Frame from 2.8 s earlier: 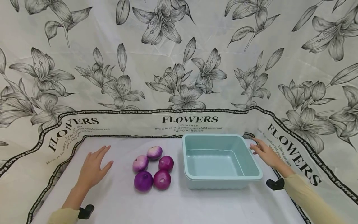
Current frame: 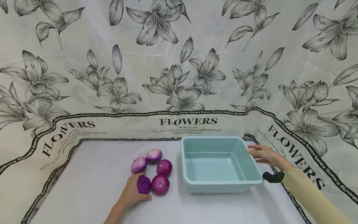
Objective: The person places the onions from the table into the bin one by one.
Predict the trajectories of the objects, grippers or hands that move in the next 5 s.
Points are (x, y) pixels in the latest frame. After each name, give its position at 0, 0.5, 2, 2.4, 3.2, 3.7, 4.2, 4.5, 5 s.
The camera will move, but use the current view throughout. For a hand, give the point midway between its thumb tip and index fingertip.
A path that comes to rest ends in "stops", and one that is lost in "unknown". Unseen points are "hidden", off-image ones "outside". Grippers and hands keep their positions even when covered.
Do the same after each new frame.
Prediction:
dark purple onion: (143, 185) (141, 186) (150, 178) (163, 170) (185, 155) (194, 147) (206, 143) (212, 143) (217, 150)
left hand: (155, 183) (152, 184) (162, 175) (175, 169) (198, 154) (206, 147) (217, 145) (223, 145) (228, 152)

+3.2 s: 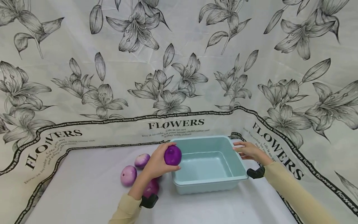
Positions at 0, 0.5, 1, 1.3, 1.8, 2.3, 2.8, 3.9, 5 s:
dark purple onion: (172, 156) (181, 147) (192, 144) (198, 143) (204, 149) (205, 156) (202, 163) (196, 169) (193, 168)
left hand: (184, 154) (192, 147) (204, 144) (209, 144) (215, 151) (215, 157) (210, 164) (206, 166) (201, 152)

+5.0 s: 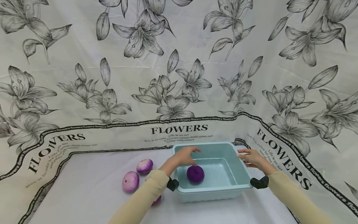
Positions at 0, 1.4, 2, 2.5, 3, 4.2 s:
left hand: (204, 158) (158, 165) (137, 168) (137, 175) (139, 178) (141, 180)

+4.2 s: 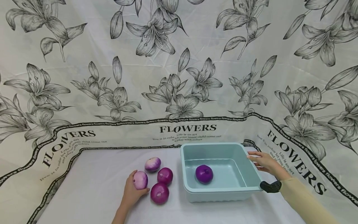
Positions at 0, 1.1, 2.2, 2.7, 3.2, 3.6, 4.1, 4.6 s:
pale pink-purple onion: (140, 180) (149, 174) (186, 158) (201, 152) (212, 151) (220, 149) (222, 158) (223, 159)
left hand: (149, 178) (159, 172) (193, 155) (207, 151) (218, 151) (225, 150) (227, 160) (229, 162)

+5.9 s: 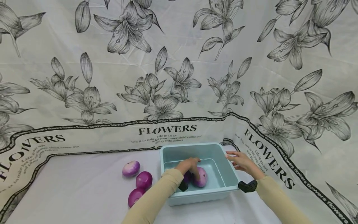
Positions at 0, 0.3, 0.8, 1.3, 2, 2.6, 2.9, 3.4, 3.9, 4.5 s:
left hand: (205, 169) (207, 166) (204, 160) (195, 158) (173, 155) (155, 158) (148, 159) (143, 158) (139, 161) (141, 163)

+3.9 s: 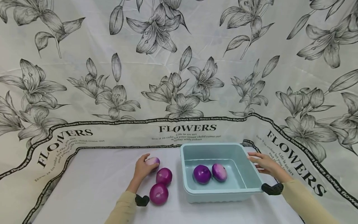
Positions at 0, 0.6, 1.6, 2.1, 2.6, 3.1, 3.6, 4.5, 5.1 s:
white-topped purple onion: (152, 164) (153, 163) (150, 166) (145, 171) (147, 172) (152, 176) (168, 180) (184, 155) (201, 146)
left hand: (159, 158) (161, 160) (159, 164) (154, 168) (156, 169) (161, 172) (176, 175) (192, 153) (207, 145)

